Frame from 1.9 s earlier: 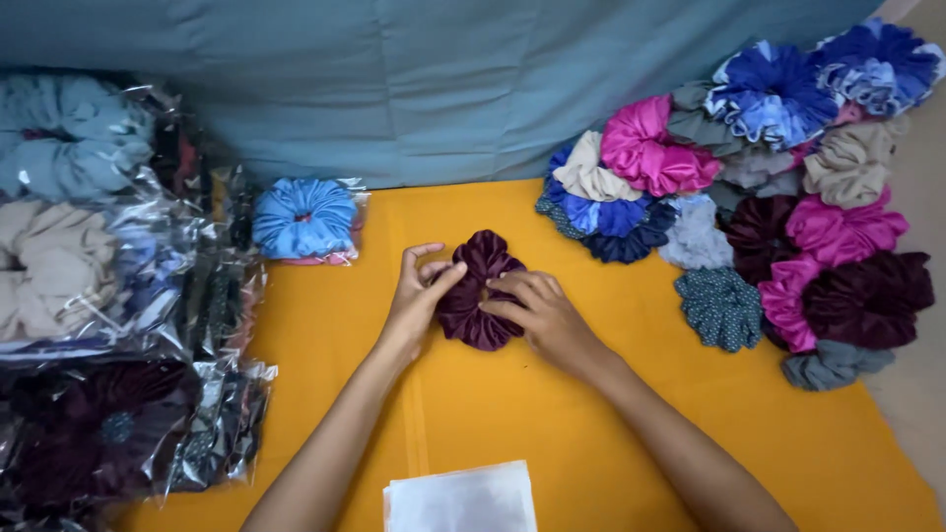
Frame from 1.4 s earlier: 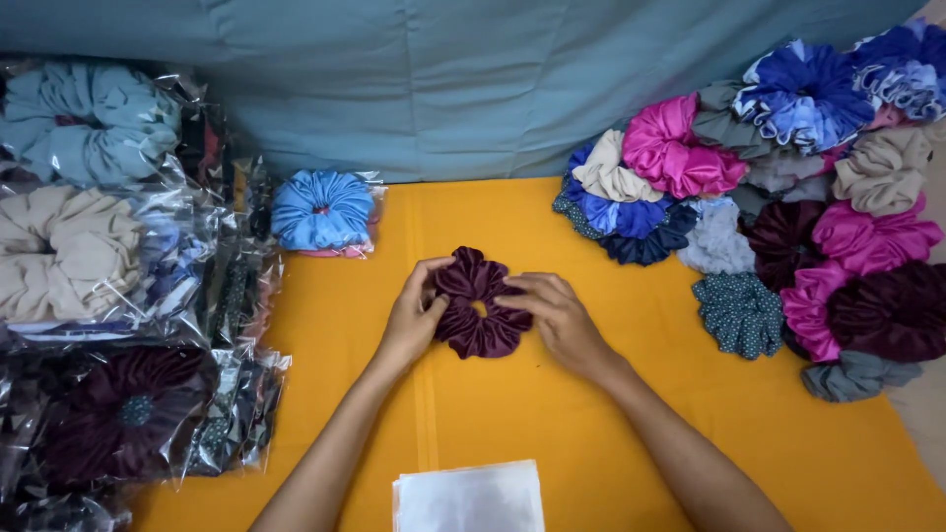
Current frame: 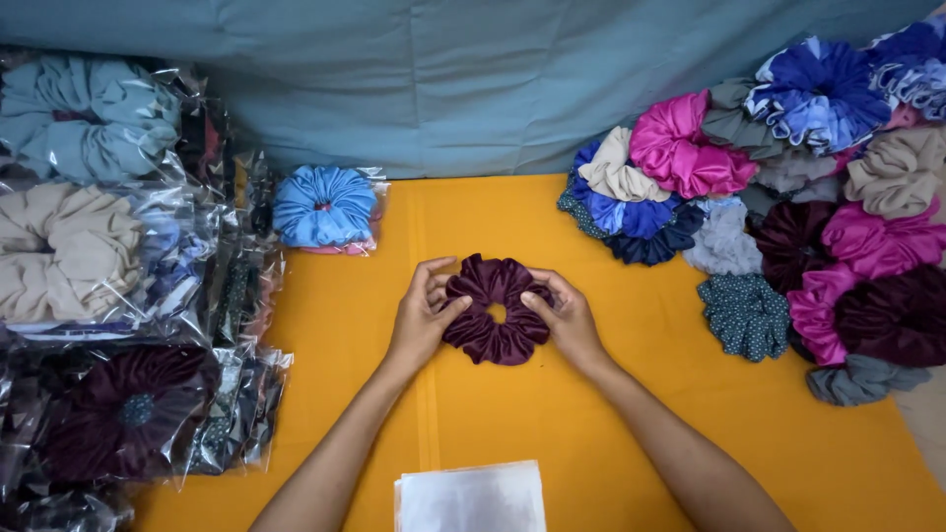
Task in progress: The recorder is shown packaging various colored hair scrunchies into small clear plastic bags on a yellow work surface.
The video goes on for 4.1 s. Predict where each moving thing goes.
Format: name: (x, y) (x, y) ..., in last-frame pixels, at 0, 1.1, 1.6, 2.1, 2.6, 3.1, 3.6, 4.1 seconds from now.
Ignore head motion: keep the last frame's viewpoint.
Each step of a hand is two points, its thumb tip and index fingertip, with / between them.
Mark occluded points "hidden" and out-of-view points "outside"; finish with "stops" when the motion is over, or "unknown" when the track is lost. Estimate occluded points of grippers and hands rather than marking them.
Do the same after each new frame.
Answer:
maroon satin scrunchie: (497, 310) (497, 303) (495, 295) (497, 290) (498, 287) stops
left hand: (467, 302)/(453, 261) (496, 353)/(509, 325) (492, 337)/(491, 323) (470, 335)/(487, 308) (481, 331)/(490, 310) (483, 328)/(478, 324) (488, 332)/(484, 319) (491, 327)/(483, 321)
right hand: (521, 296)/(521, 268) (532, 289)/(536, 262) (518, 316)/(520, 293) (511, 333)/(525, 334) (500, 333)/(500, 326) (514, 327)/(526, 317) (502, 326)/(503, 322) (490, 337)/(495, 323)

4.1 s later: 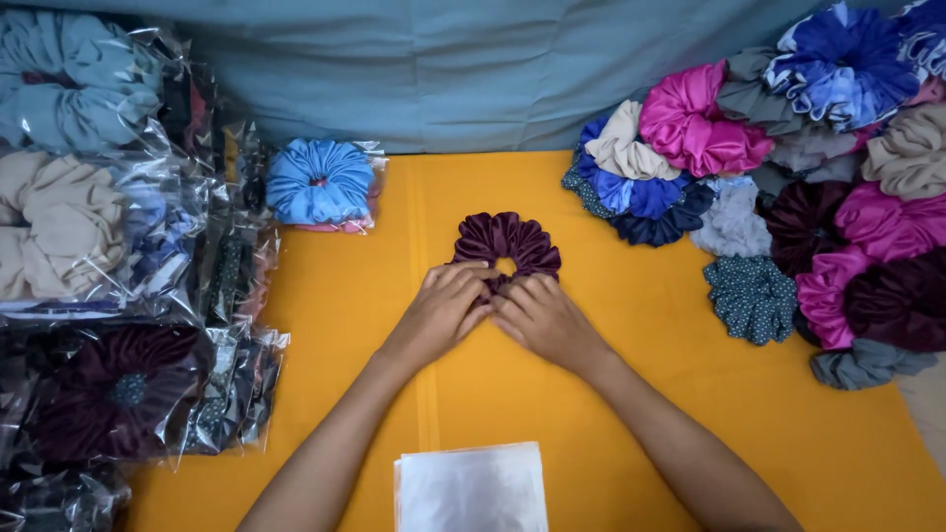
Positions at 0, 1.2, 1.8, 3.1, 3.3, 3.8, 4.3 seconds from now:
left hand: (494, 307)/(486, 300) (495, 308)/(483, 294) (487, 312)/(485, 300) (482, 299)/(485, 290) (479, 295)/(480, 290) (491, 313)/(488, 302) (485, 305)/(483, 302)
right hand: (493, 316)/(498, 303) (501, 308)/(514, 299) (501, 309)/(513, 299) (503, 304)/(514, 303) (523, 294)/(510, 290) (499, 309)/(506, 303) (510, 318)/(513, 299)

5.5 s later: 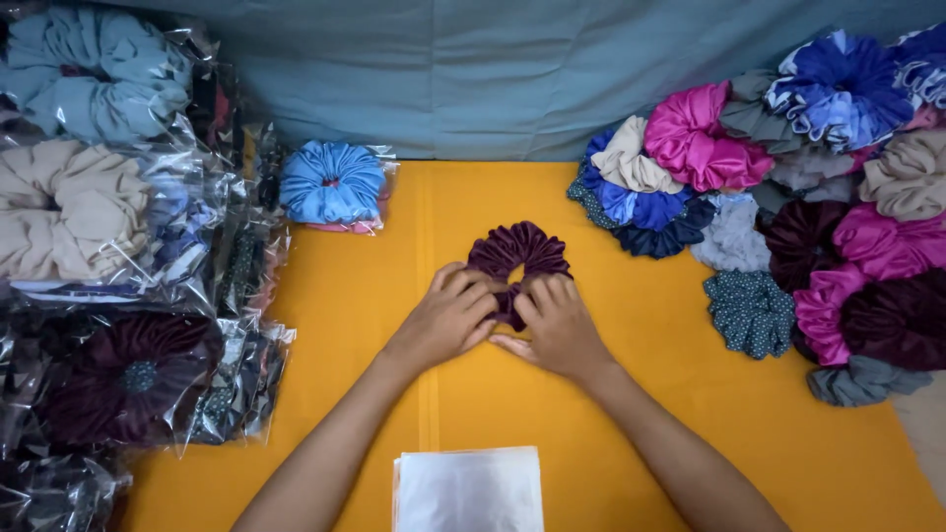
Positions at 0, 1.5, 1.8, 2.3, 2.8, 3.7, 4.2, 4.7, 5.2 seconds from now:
left hand: (496, 319)/(490, 310) (489, 312)/(489, 307) (498, 320)/(492, 299) (504, 315)/(493, 310) (489, 301)/(489, 299) (484, 300)/(482, 297) (489, 306)/(487, 303) (482, 301)/(488, 297) (492, 314)/(502, 294)
right hand: (501, 335)/(518, 304) (533, 315)/(535, 313) (516, 313)/(526, 304) (522, 314)/(513, 306) (516, 315)/(513, 317) (528, 307)/(529, 305) (516, 313)/(506, 307) (527, 311)/(521, 305) (514, 313)/(513, 305)

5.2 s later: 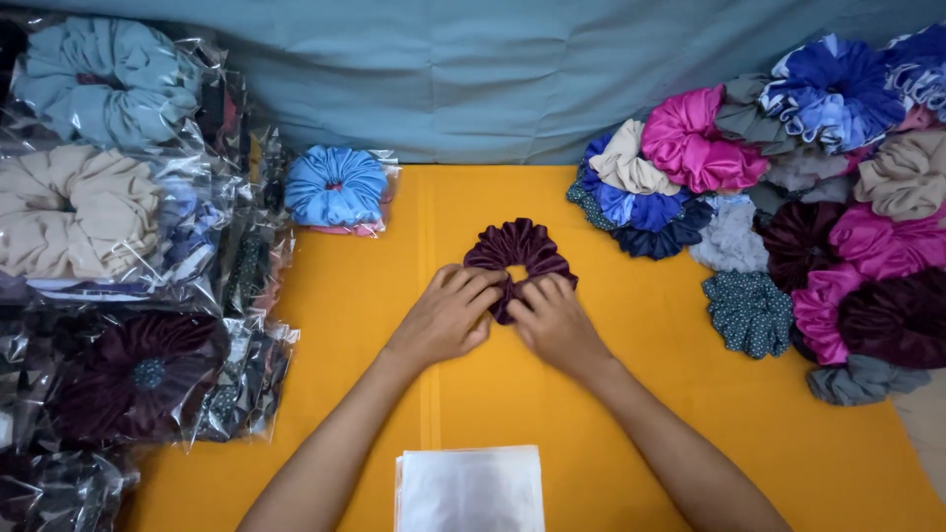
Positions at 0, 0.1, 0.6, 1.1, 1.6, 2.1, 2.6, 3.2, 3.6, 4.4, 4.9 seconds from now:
left hand: (492, 315)/(502, 296) (483, 307)/(497, 295) (492, 310)/(493, 294) (498, 311)/(497, 301) (490, 307)/(493, 300) (486, 307)/(488, 298) (487, 321)/(488, 303) (495, 312)/(488, 307) (487, 316)/(499, 289) (485, 317)/(486, 309) (490, 365)/(475, 361)
right hand: (515, 315)/(513, 308) (528, 301)/(527, 300) (517, 313)/(519, 306) (499, 319)/(515, 299) (529, 303)/(531, 295) (521, 312)/(514, 308) (507, 320)/(505, 315) (505, 320)/(513, 304) (517, 319)/(510, 305) (503, 376)/(505, 372) (505, 455)/(493, 451)

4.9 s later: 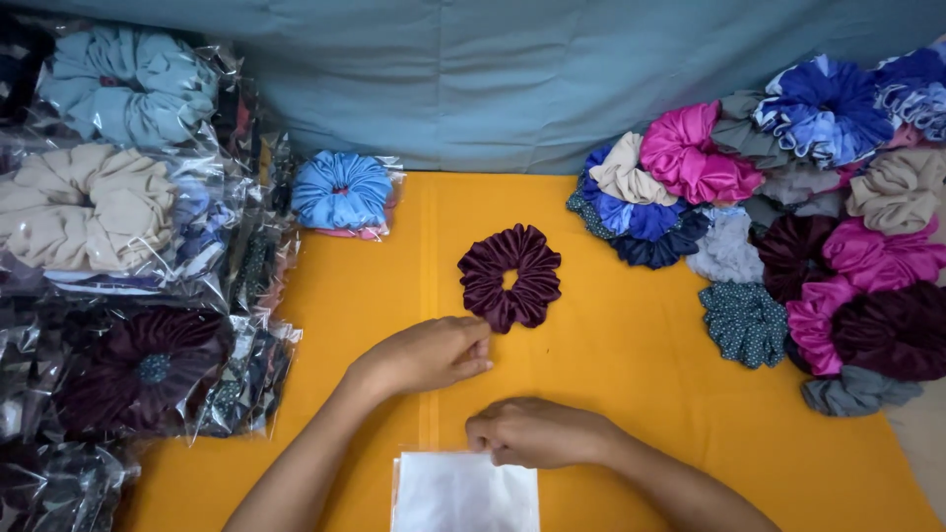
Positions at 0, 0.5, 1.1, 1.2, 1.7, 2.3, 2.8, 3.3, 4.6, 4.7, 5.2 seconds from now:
maroon satin scrunchie: (510, 278) (510, 278) (505, 280) (506, 282) (555, 300) (581, 323) (576, 352) (513, 374) (509, 358) (510, 356) (513, 341)
small clear plastic bag: (467, 498) (442, 455) (447, 390) (444, 387) (453, 352) (466, 309) (474, 299) (474, 292) (474, 281) (474, 281) (475, 274)
left hand: (487, 365)/(473, 361) (457, 399)/(467, 394) (439, 341)/(443, 337) (438, 340)/(440, 335) (424, 303)/(433, 284) (432, 284)/(453, 257) (481, 346)/(479, 332) (478, 336)/(478, 334) (481, 343)/(504, 316) (481, 342)/(503, 315) (460, 337)/(505, 300)
right hand: (501, 456)/(489, 451) (507, 411)/(499, 397) (508, 282)/(472, 283) (512, 278)/(475, 273) (550, 295)/(532, 250) (588, 310)/(571, 278) (582, 345)/(571, 310) (519, 363)/(498, 334) (508, 344)/(518, 302) (506, 341)/(517, 289) (510, 326)/(523, 279)

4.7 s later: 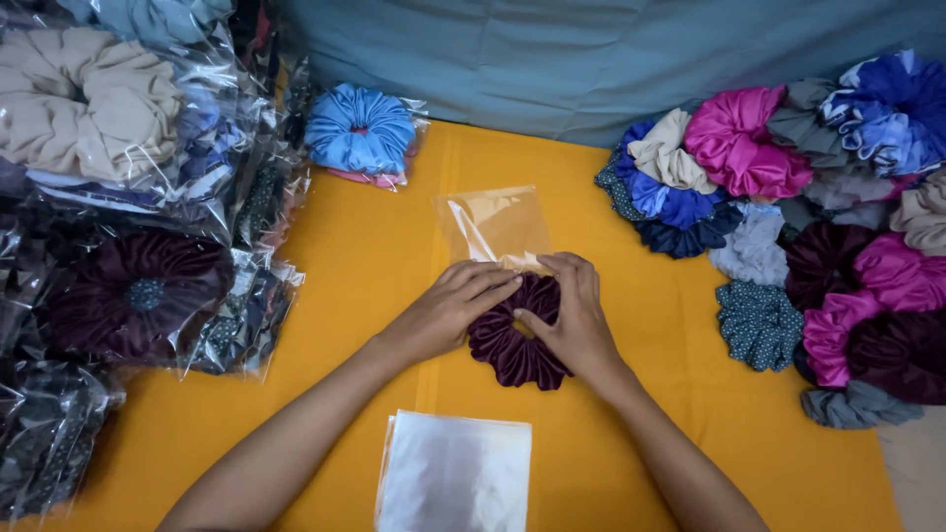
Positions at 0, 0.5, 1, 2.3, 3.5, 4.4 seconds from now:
maroon satin scrunchie: (522, 328) (526, 313) (519, 297) (506, 281) (515, 269) (512, 267)
left hand: (494, 309)/(521, 286) (472, 301)/(526, 270) (469, 282)/(469, 275) (472, 274)/(455, 271) (482, 276)/(472, 261) (475, 270)/(469, 252)
right hand: (518, 313)/(539, 260) (524, 297)/(545, 251) (519, 281)/(545, 240) (539, 277)/(548, 260) (558, 263)/(558, 236) (556, 271)/(562, 247)

